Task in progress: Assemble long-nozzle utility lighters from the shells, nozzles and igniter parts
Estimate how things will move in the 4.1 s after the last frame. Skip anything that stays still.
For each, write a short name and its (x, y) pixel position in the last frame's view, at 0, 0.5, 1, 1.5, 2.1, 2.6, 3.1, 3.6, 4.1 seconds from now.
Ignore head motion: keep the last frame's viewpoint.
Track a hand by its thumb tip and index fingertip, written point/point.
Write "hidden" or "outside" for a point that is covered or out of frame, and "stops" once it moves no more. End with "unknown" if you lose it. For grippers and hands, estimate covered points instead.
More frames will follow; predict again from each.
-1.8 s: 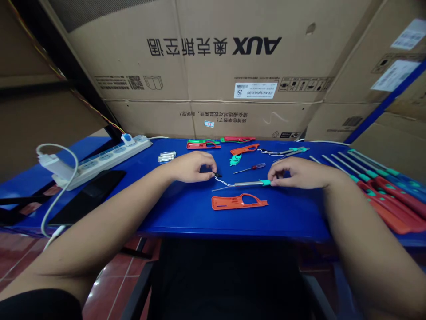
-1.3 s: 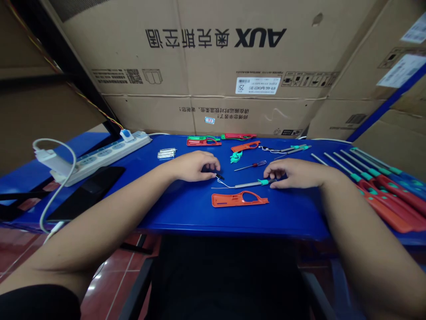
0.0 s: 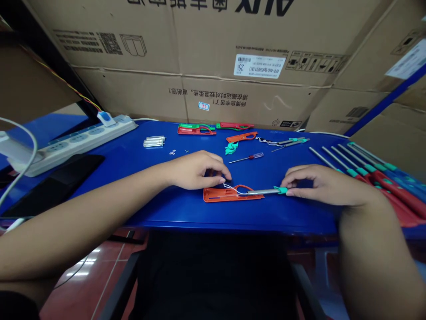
metal nozzle with green collar and wired igniter: (266, 191) (272, 191) (262, 194) (261, 195) (260, 195) (259, 195) (257, 195) (259, 194) (262, 194)
left hand: (224, 181)/(232, 182) (232, 185)/(238, 185) (231, 192)/(239, 190) (227, 191)/(239, 191) (228, 188)/(236, 190) (228, 191)/(236, 194) (229, 193)/(238, 190) (229, 192)/(243, 196) (229, 197)/(239, 203)
right hand: (288, 196)/(282, 192) (291, 193)/(280, 183) (264, 197)/(252, 195) (264, 196)/(250, 194) (263, 195)/(250, 193) (264, 195)/(251, 193) (263, 194)/(250, 193) (263, 196)/(253, 192) (266, 195)/(257, 195)

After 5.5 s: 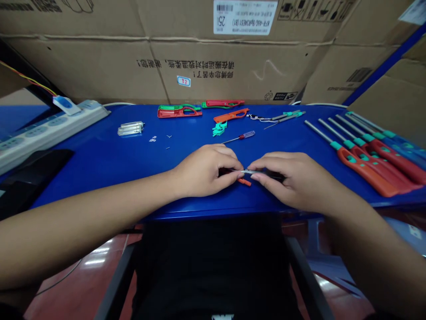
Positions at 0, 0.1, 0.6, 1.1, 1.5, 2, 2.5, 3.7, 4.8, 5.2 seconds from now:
orange lighter shell half: (240, 180) (240, 179) (239, 179) (239, 180) (240, 180) (240, 181) (231, 175) (237, 181) (227, 185) (225, 189)
metal nozzle with green collar and wired igniter: (253, 172) (252, 171) (252, 172) (249, 174) (251, 174) (248, 174) (248, 174) (249, 183) (239, 186) (237, 189)
left hand: (243, 176)/(245, 178) (243, 175)/(245, 178) (242, 174)/(245, 178) (241, 175)/(243, 180) (241, 176)/(244, 182) (242, 176)/(242, 181) (233, 183)/(245, 168) (234, 184)/(246, 178) (224, 193)/(228, 196) (222, 197)/(227, 199)
right hand: (255, 175)/(249, 176) (256, 175)/(246, 176) (257, 173)/(248, 181) (255, 174)/(246, 181) (257, 174)/(247, 181) (253, 176)/(243, 182) (253, 175)/(243, 178) (251, 182)/(243, 183) (240, 187)/(237, 187) (242, 188)/(234, 186)

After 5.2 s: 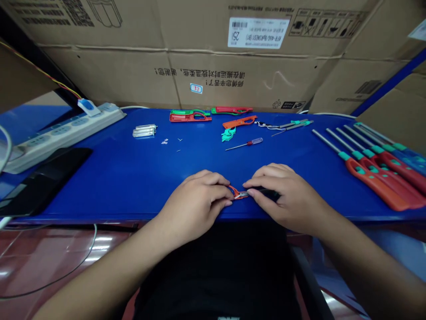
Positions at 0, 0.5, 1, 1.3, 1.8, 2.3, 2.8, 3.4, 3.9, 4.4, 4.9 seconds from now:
orange lighter shell half: (234, 193) (224, 198) (222, 198) (222, 198) (223, 198) (224, 198) (223, 201) (214, 203) (206, 196) (213, 176) (208, 175)
metal nozzle with green collar and wired igniter: (246, 193) (261, 197) (258, 196) (258, 196) (260, 194) (261, 193) (262, 197) (262, 194) (260, 194) (264, 180) (263, 178)
left hand: (230, 200)/(235, 203) (219, 204)/(223, 205) (216, 203)/(225, 202) (216, 205)/(225, 206) (215, 208)/(224, 208) (214, 208)/(227, 205) (214, 210)/(227, 208) (203, 213)/(216, 202) (158, 202)/(160, 192) (143, 129)/(141, 130) (148, 144)/(144, 144)
right hand: (250, 192)/(243, 191) (238, 201)/(234, 203) (237, 198)/(234, 202) (237, 202)/(232, 205) (236, 204)/(229, 206) (237, 203)/(231, 206) (239, 207)/(231, 210) (240, 204)/(232, 206) (237, 204)/(231, 199) (234, 182)/(220, 167) (219, 184)/(213, 182)

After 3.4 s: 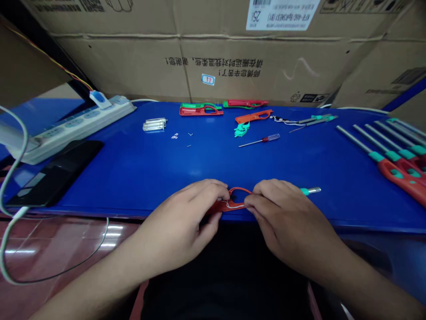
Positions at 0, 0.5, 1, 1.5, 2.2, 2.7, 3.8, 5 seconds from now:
orange lighter shell half: (227, 204) (219, 195) (226, 174) (220, 172) (224, 177) (222, 179) (220, 179) (216, 179)
metal nozzle with green collar and wired igniter: (282, 196) (281, 196) (284, 180) (283, 179) (281, 177) (279, 176) (276, 175) (272, 175)
clear lighter fuel tank: (154, 127) (154, 127) (154, 127) (156, 133) (215, 183) (213, 186) (208, 182) (204, 182)
left hand: (216, 214)/(230, 202) (169, 199)/(171, 190) (153, 122)/(151, 123) (158, 138)/(153, 138) (218, 189)/(221, 182) (218, 191)/(219, 187) (215, 186)/(218, 181) (210, 185)/(214, 177)
right hand: (255, 206)/(246, 207) (252, 206)/(246, 200) (249, 181)/(233, 165) (233, 183)/(225, 180) (234, 184)/(231, 187) (233, 184)/(229, 187) (231, 181)/(225, 185) (228, 180)/(218, 176)

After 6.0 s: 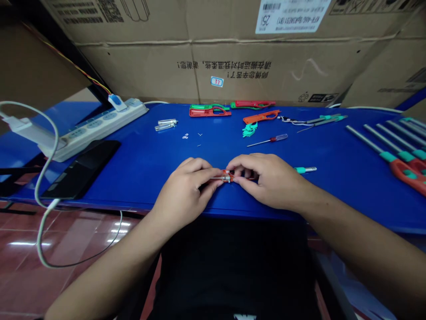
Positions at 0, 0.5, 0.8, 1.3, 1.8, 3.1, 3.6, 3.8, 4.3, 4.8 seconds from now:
metal nozzle with green collar and wired igniter: (283, 172) (283, 174) (284, 174) (274, 175) (263, 176) hidden (262, 177) (275, 174) (281, 172) (281, 172)
small white plastic part: hidden hidden hidden (186, 135) (186, 135) (184, 135) (203, 140) (211, 143) (236, 149) (238, 150)
right hand: (238, 178)/(227, 173) (238, 177)/(226, 176) (237, 177)/(226, 176) (233, 147)/(227, 146) (192, 137)/(188, 138) (188, 138)/(183, 136) (197, 138)/(190, 139) (208, 137)/(203, 141) (242, 151)/(237, 154) (241, 150)/(229, 148)

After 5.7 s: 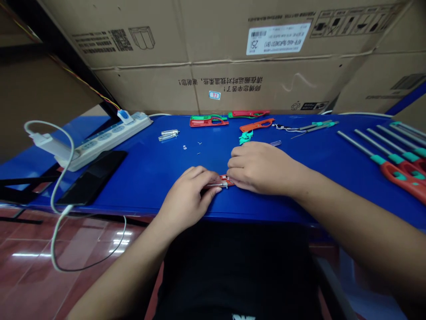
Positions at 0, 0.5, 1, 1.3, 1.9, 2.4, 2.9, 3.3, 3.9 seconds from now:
metal nozzle with green collar and wired igniter: hidden hidden hidden hidden (257, 177) (263, 177) (264, 177) (263, 178) (265, 182)
left hand: (220, 187)/(222, 185) (220, 188)/(222, 184) (219, 186)/(220, 185) (219, 187)/(222, 184) (219, 187)/(222, 184) (217, 183)/(220, 178) (217, 181)/(219, 176) (217, 178)/(218, 177) (216, 181)/(217, 180)
right hand: (230, 179)/(237, 180) (230, 181)/(240, 183) (230, 183)/(234, 186) (231, 186)/(231, 187) (249, 175)/(244, 166) (255, 183)/(253, 181) (254, 183)/(254, 181) (254, 184)/(254, 182) (253, 179)/(251, 169)

